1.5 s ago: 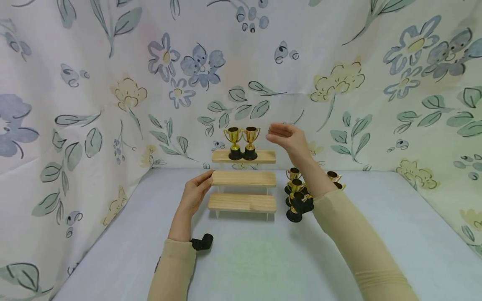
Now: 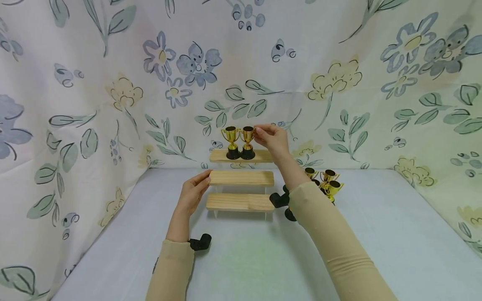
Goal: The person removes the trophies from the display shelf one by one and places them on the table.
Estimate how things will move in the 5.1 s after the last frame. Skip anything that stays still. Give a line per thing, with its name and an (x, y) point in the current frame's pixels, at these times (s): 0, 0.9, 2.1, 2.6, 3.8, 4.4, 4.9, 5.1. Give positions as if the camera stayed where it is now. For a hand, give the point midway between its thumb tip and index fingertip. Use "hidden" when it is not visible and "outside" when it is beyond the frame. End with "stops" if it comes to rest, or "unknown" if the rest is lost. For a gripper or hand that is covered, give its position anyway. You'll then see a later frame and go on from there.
small gold trophy with black base: (247, 143) (257, 140) (295, 155) (310, 162) (321, 181) (320, 192) (318, 199) (316, 200)
right hand: (256, 126) (267, 124) (310, 141) (327, 148) (338, 169) (334, 179) (329, 185) (327, 187)

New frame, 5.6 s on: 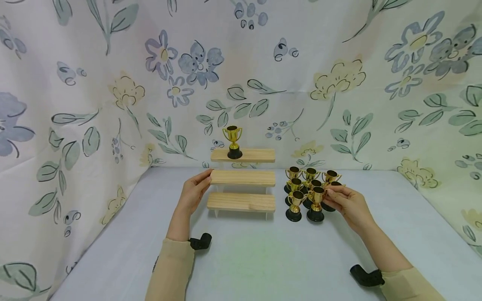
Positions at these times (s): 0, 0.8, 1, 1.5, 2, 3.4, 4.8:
right hand: (327, 190) (328, 194) (329, 195) (330, 194) (333, 186) (253, 129) (230, 128)

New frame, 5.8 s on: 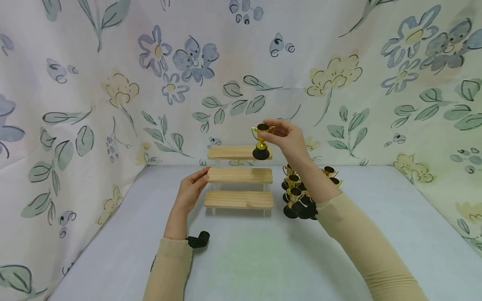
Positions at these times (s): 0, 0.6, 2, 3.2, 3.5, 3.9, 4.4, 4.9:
small gold trophy with black base: (261, 141) (297, 155) (345, 184) (336, 203) stops
right hand: (262, 127) (301, 141) (354, 174) (341, 194) stops

